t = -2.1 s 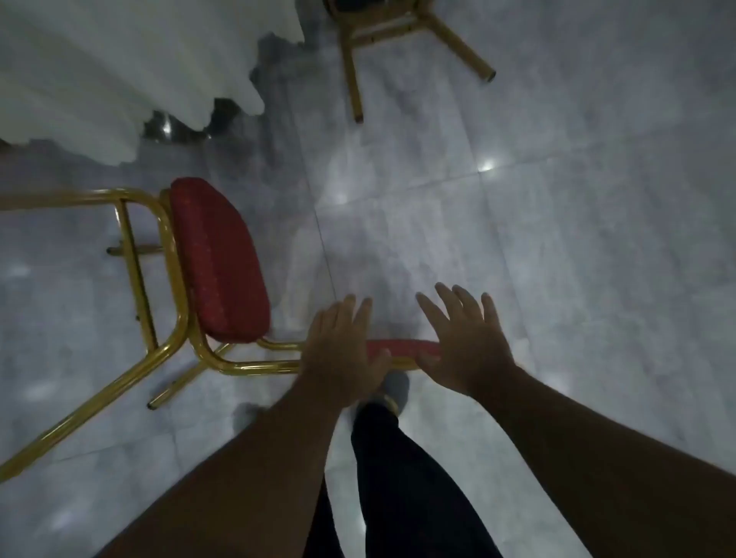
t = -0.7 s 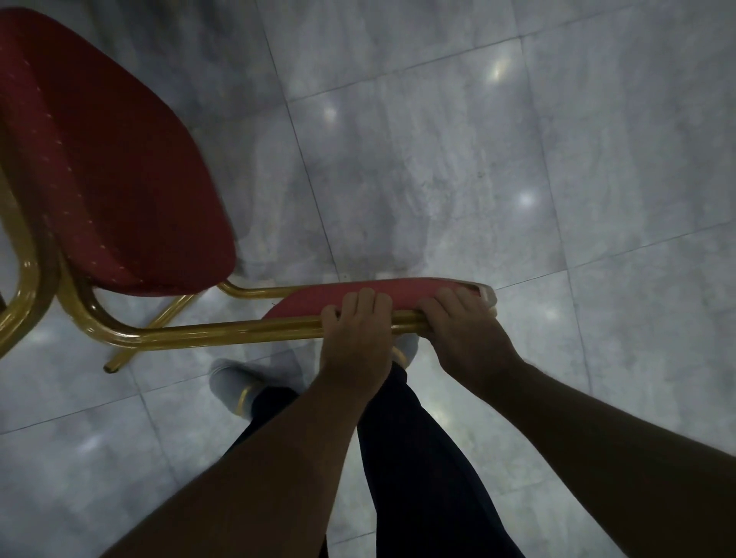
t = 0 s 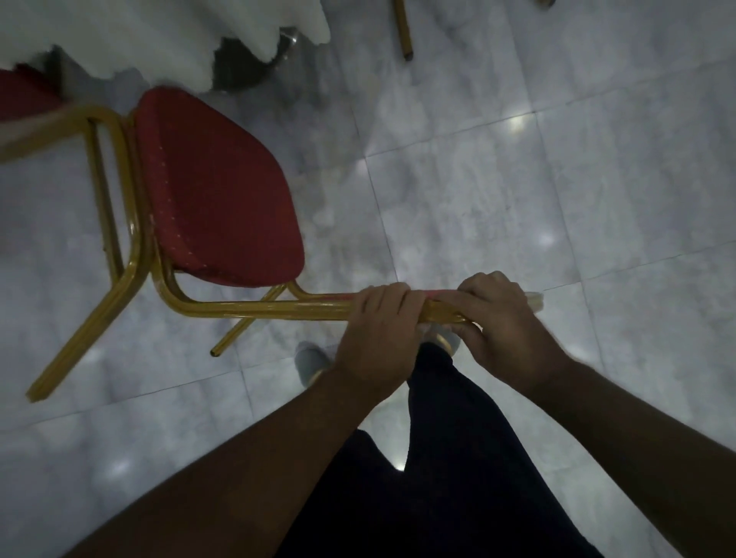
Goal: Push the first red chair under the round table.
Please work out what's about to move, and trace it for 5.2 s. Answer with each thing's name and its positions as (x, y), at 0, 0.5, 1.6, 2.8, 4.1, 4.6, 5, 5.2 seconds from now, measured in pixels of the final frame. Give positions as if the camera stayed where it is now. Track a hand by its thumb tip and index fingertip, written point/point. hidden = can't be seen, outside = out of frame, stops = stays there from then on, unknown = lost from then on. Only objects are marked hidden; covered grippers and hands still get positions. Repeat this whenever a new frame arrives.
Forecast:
red chair with gold frame: (230, 230) outside outside outside outside outside outside outside
left hand: (421, 318)/(417, 304) (242, 403)/(235, 379) outside outside outside outside outside outside
right hand: (451, 318)/(435, 298) (295, 417)/(279, 372) outside outside outside outside outside outside

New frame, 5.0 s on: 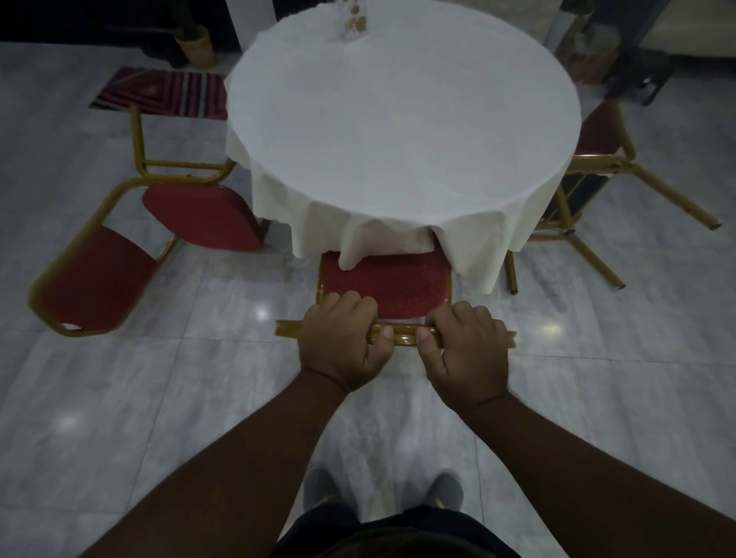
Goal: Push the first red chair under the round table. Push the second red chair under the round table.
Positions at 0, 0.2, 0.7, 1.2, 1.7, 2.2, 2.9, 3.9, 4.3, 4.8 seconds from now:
red chair with gold frame: (388, 293) (389, 295) (379, 289) (519, 265) stops
left hand: (386, 321)/(365, 326) (384, 321)/(366, 329) (449, 313)/(449, 310) (713, 341)/(684, 320) outside outside outside outside outside (700, 66)/(676, 79)
right hand: (423, 326)/(433, 331) (422, 327)/(431, 333) (465, 336)/(473, 331) outside outside outside outside outside outside (720, 34)/(691, 44)

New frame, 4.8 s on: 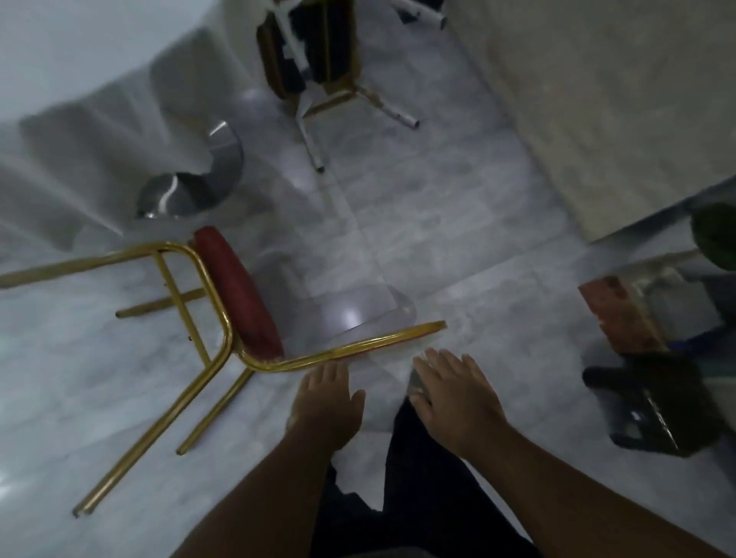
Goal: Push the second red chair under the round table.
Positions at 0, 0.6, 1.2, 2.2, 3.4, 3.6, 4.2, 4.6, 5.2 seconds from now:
red chair with gold frame: (247, 316) (247, 316) (251, 325) (119, 380) outside outside outside outside outside
left hand: (363, 385)/(341, 358) (404, 347)/(387, 311) (392, 341)/(380, 337) (234, 491)/(221, 452) outside outside outside outside outside
right hand: (415, 387)/(416, 352) (414, 345)/(405, 315) (412, 337)/(408, 329) (248, 475)/(237, 452) outside outside outside outside outside

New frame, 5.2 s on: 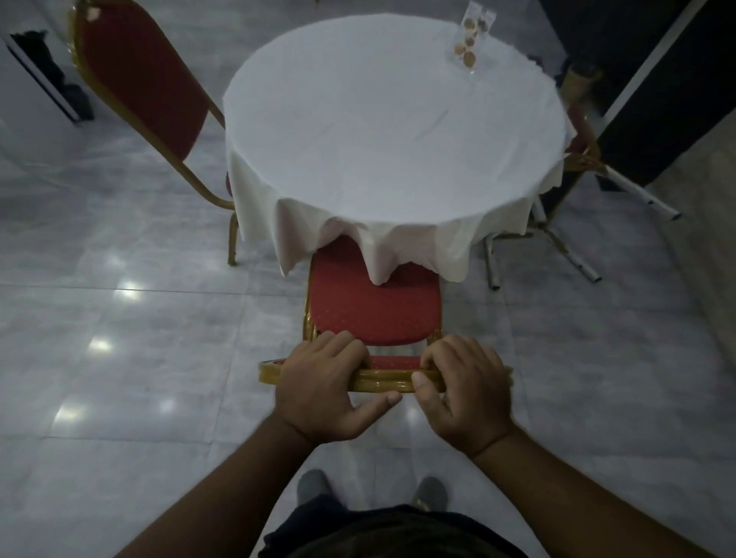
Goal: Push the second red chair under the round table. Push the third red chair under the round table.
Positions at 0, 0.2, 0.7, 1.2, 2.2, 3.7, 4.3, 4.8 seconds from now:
red chair with gold frame: (375, 320) (374, 313) (372, 308) (368, 301) (425, 293) stops
left hand: (397, 383)/(359, 372) (379, 347)/(351, 348) (363, 327)/(335, 332) (372, 331)/(356, 333) outside outside outside/(729, 70) (668, 67)/(648, 79)
right hand: (417, 368)/(430, 372) (404, 349)/(423, 354) (393, 331)/(413, 340) (398, 334)/(417, 344) outside outside outside (670, 61)/(653, 61)

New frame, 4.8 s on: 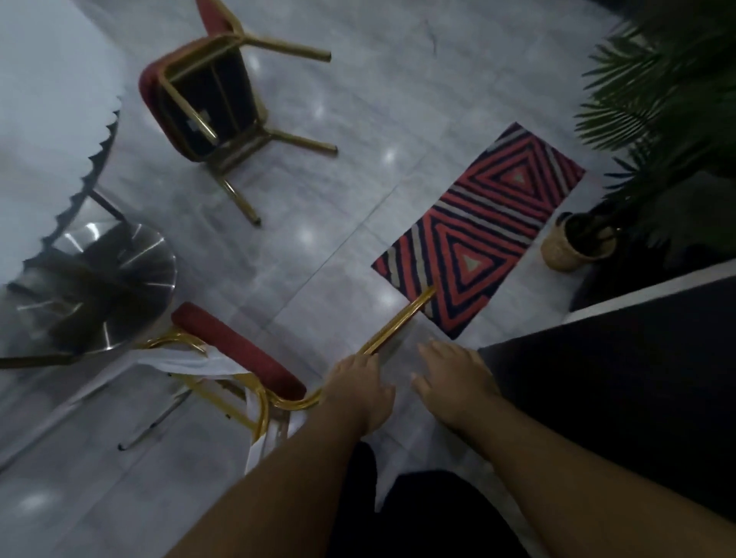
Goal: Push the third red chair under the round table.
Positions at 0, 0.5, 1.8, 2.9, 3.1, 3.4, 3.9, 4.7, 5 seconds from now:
red chair with white-wrapped legs: (247, 368) (265, 368) (185, 405) outside outside outside outside (78, 485) (81, 448)
left hand: (394, 378)/(377, 363) (405, 321)/(395, 309) (349, 357)/(344, 349) outside outside outside outside outside outside
right hand: (412, 369)/(419, 336) (423, 318)/(411, 292) (386, 329)/(370, 302) outside outside outside outside outside outside

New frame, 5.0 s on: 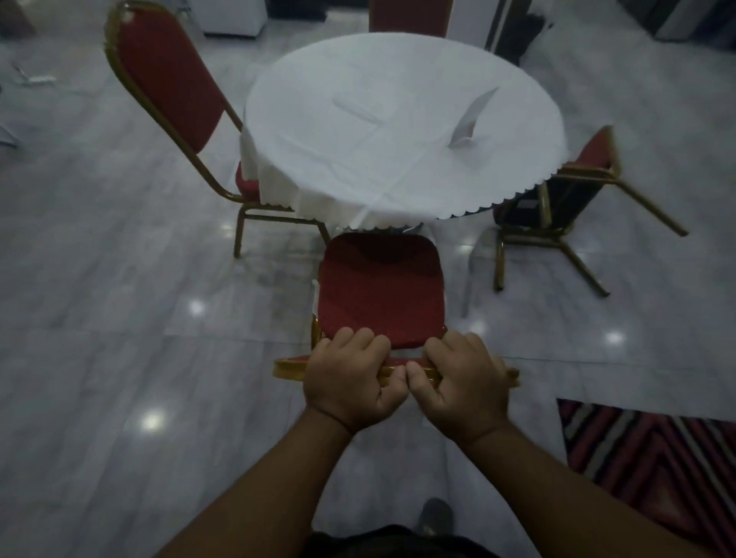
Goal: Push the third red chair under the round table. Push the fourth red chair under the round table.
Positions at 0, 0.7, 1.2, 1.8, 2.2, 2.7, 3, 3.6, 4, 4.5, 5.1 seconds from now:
red chair with white-wrapped legs: (382, 311) (386, 268) (389, 255) (409, 256) (358, 271) (358, 271) hidden hidden hidden hidden hidden
left hand: (397, 363)/(374, 364) (400, 299)/(375, 304) (399, 283)/(373, 289) (415, 284)/(393, 290) (602, 288)/(571, 270) outside/(723, 219) outside outside outside outside (715, 65)/(695, 74)
right hand: (412, 363)/(433, 368) (415, 298)/(434, 310) (413, 281)/(431, 296) (428, 289)/(447, 293) (619, 306)/(627, 303) outside outside outside outside outside (727, 57)/(707, 57)

